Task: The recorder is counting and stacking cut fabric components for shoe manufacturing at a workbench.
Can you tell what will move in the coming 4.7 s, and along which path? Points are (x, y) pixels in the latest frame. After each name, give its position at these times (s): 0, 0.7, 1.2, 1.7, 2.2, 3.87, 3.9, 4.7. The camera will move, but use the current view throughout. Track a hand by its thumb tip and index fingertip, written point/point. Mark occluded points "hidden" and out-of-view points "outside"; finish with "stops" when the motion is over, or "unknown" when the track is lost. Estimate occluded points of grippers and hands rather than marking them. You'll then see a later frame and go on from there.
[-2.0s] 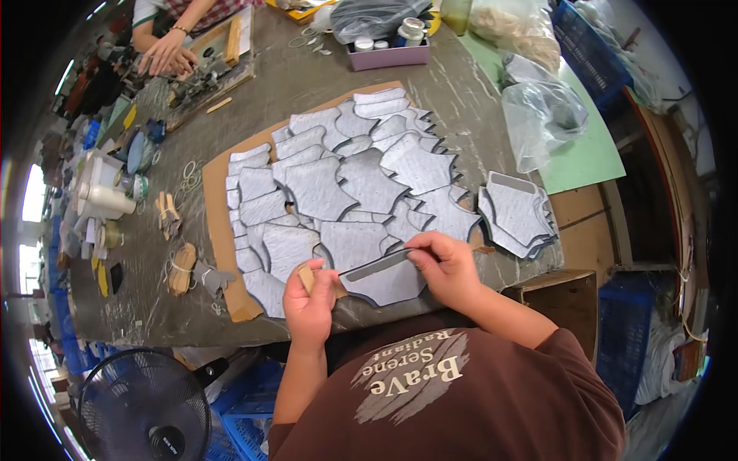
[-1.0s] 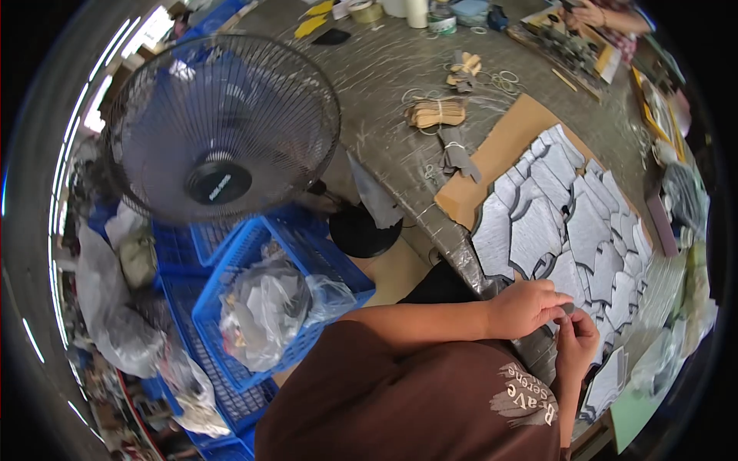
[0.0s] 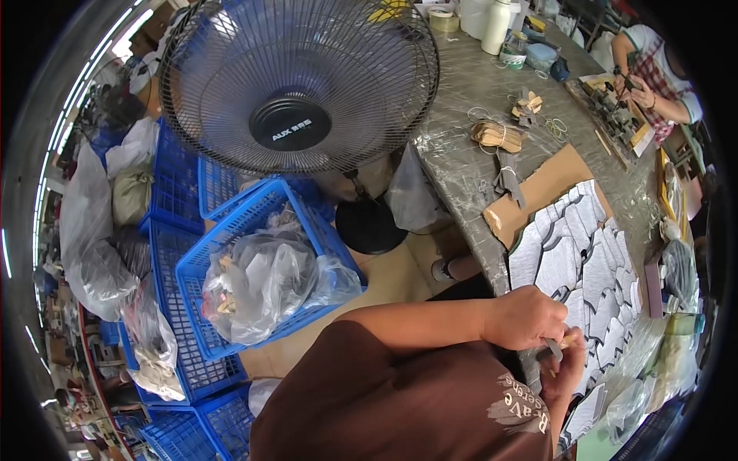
grey fabric shoe panel: (569, 322) (569, 322) (569, 322) (549, 331) (543, 342) (589, 413) stops
grey adhesive strip: (555, 349) (556, 275) (557, 301) (547, 290) (539, 324) (595, 405) stops
left hand: (540, 344)/(552, 345) (545, 261)/(546, 257) (543, 287)/(546, 287) (536, 276)/(536, 271) (535, 307)/(532, 305) (556, 326)/(556, 327) (556, 332)/(559, 330) (547, 351)/(565, 344)
right hand: (572, 345)/(566, 344) outside (542, 365)/(563, 359) (519, 365)/(524, 364) (528, 362)/(540, 351) (590, 418)/(599, 414) (584, 407)/(592, 403) (552, 358)/(552, 357)

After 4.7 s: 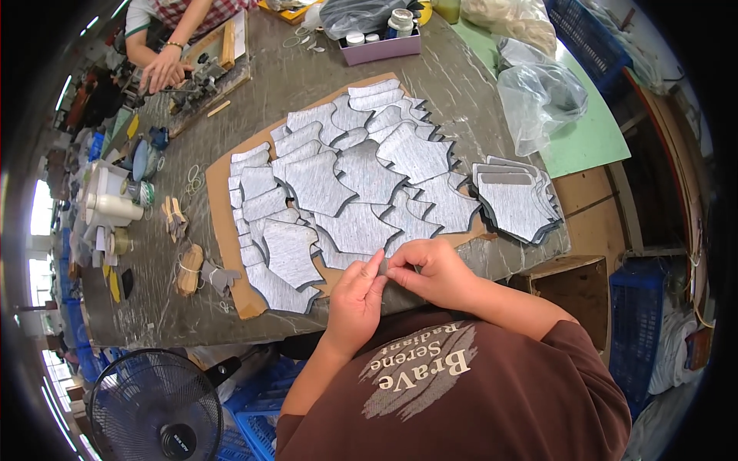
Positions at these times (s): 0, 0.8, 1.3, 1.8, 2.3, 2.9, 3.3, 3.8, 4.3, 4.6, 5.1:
grey fabric shoe panel: (291, 252) (291, 252) (291, 252) (364, 258) (370, 265) (370, 266) (369, 265) (486, 210) (510, 203) stops
grey fabric shoe panel: hidden hidden hidden (277, 238) (277, 238) (277, 238) (277, 238) (281, 234) (305, 249) stops
grey adhesive strip: (381, 267) (312, 261) (281, 257) (302, 265) (362, 244) (360, 241) (360, 238) (478, 183) (502, 175) stops
grey adhesive strip: hidden hidden (258, 290) (263, 291) (322, 252) (323, 247) (333, 248) (339, 258) (346, 270) (350, 278) (356, 276)
left hand: (382, 278)/(380, 252) (343, 283)/(334, 281) (273, 285)/(271, 286) (283, 286)/(280, 284) (334, 253)/(335, 253) (334, 251)/(335, 250) (333, 250)/(328, 249) (288, 256)/(282, 245) (339, 283)/(338, 260) (343, 279)/(345, 258) (350, 279)/(357, 263)
right hand: (392, 275)/(393, 271) (390, 243)/(395, 247) (321, 236)/(324, 227) (384, 227)/(385, 222) (390, 262)/(388, 255) (395, 263)/(388, 254) (394, 261)/(390, 250) (504, 182)/(500, 169) (384, 265)/(379, 261) (359, 285)/(360, 281) (363, 284)/(369, 285)

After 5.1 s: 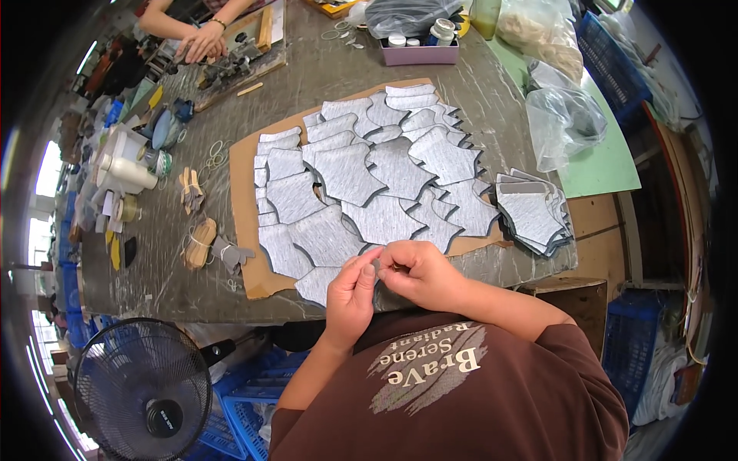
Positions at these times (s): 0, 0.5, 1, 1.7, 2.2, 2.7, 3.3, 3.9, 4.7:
grey fabric shoe panel: (326, 236) (326, 236) (326, 236) (327, 254) (327, 255) (326, 255) (328, 255) (324, 238) (526, 197)
grey adhesive strip: (376, 266) (385, 314) (333, 282) (322, 235) (321, 235) (321, 236) (321, 235) (319, 219) hidden
left hand: (369, 269)/(377, 255) (368, 304)/(361, 296) (313, 300)/(310, 298) (295, 243)/(295, 245) (297, 245)/(296, 246) (295, 245)/(296, 246) (298, 247)/(296, 250) (289, 263)/(276, 254) (242, 320)/(238, 307)
right hand: (383, 274)/(388, 276) (377, 294)/(381, 300) (369, 265)/(366, 256) (364, 266)/(349, 249) (363, 265)/(352, 249) (363, 264)/(355, 251) (363, 265)/(359, 255) (360, 228)/(361, 222) (540, 198)/(544, 189)

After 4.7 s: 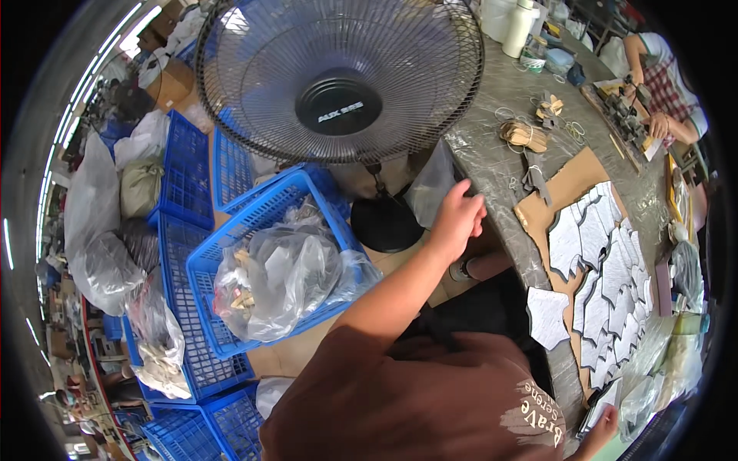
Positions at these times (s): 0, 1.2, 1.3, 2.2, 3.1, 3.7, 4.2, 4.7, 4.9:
grey fabric shoe panel: (548, 317) (550, 331) (538, 335) (614, 309) (614, 309) hidden hidden hidden hidden
grey shoe panel with black face: hidden hidden hidden (634, 262) (594, 248) (611, 327) (598, 347) stops
stack of grey shoe panels: (579, 227) (579, 227) (579, 227) (544, 202) (566, 226) (603, 310) (610, 322) stops
bundle of grey strips: (535, 176) (535, 176) (535, 176) hidden hidden hidden (506, 173) (584, 259) (588, 267)
pale rubber band: (534, 169) (534, 169) (534, 169) hidden hidden hidden (509, 169) (586, 264) (589, 277)
left hand: (491, 209)/(493, 199) (504, 324)/(533, 315) (501, 313)/(523, 315) (591, 175)/(591, 161) (561, 208)/(567, 197) (590, 299)/(595, 292) (510, 167)/(502, 144) (576, 257)/(583, 248) (581, 271)/(586, 269)
right hand: (595, 415)/(597, 415) outside outside (588, 352)/(596, 338) (531, 269)/(538, 258) (563, 344)/(570, 337) (572, 356)/(583, 349) (578, 265)/(574, 252) (575, 277)/(575, 264)

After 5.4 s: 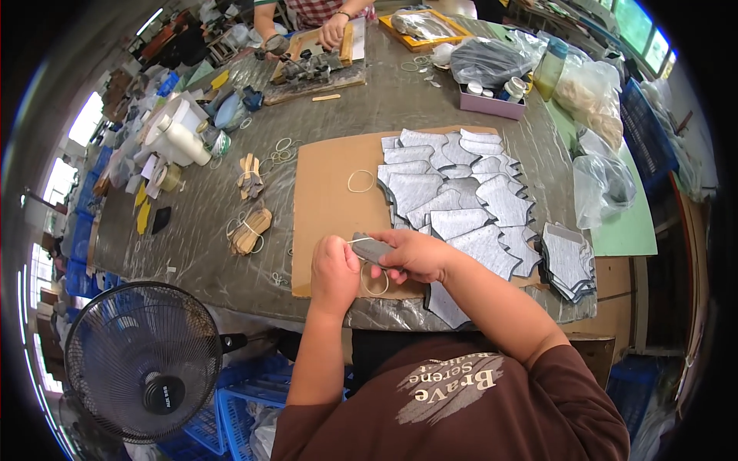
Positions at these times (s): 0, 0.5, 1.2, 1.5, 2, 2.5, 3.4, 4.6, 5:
grey shoe panel with black face: (484, 251) (484, 251) (484, 251) (484, 251) (484, 251) (484, 251) (484, 251) (513, 205) (521, 191)
bundle of grey strips: (372, 249) (356, 245) (359, 241) (348, 258) (348, 270) (331, 272) (335, 280) (340, 272) (339, 269)
pale rubber band: (374, 277) (364, 279) (350, 282) (271, 236) (282, 237) hidden hidden hidden hidden
left hand: (342, 248)/(339, 249) (327, 247)/(329, 241) (337, 273)/(345, 270) (271, 250)/(273, 239) (342, 269)/(339, 244) (318, 263)/(319, 257) (340, 278)/(343, 269) (324, 268)/(325, 266) (324, 266)/(323, 264)
right hand: (380, 265)/(361, 245) (366, 263)/(345, 244) (356, 260)/(349, 248) (346, 276)/(340, 254) (343, 289)/(338, 268) (336, 283)/(335, 270) (344, 277)/(339, 249) (531, 231)/(530, 224) (546, 224)/(544, 214)

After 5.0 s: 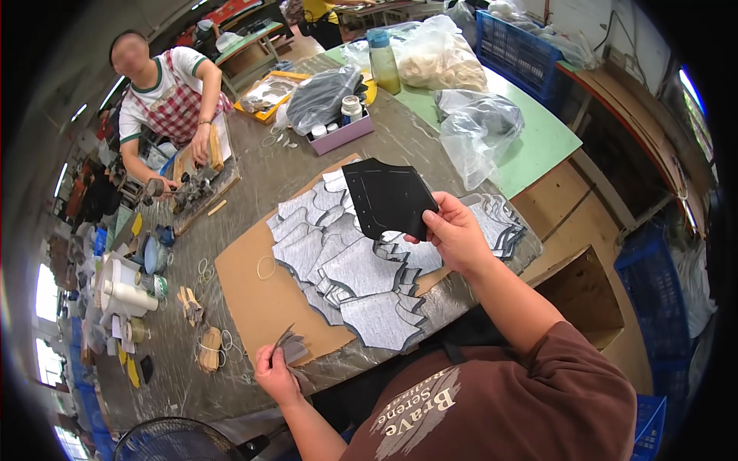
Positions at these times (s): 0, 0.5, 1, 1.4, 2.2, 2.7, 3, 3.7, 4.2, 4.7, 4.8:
grey shoe panel with black face: (387, 199) (387, 201) (378, 276) stops
bundle of grey strips: (291, 347) (290, 349) (294, 342) (304, 329) (278, 327) (276, 327) (279, 331) (293, 339) (291, 350) (283, 342) (283, 343)
left hand: (278, 350)/(276, 349) (278, 353)/(275, 349) (283, 347)/(280, 343) (292, 333)/(288, 331) (268, 331)/(267, 331) (263, 334)/(264, 331) (266, 334)/(263, 332) (280, 341)/(281, 338) (279, 354)/(283, 346) (302, 359)/(292, 353) (300, 360)/(293, 358)
right hand: (424, 214)/(416, 206) (417, 216)/(410, 208) (398, 321)/(384, 297) (308, 359)/(300, 292) (303, 359)/(294, 347) (312, 351)/(298, 341) (316, 349)/(302, 343) (313, 339)/(294, 331) (311, 341)/(298, 334) (307, 335)/(292, 328) (305, 339)/(293, 329)

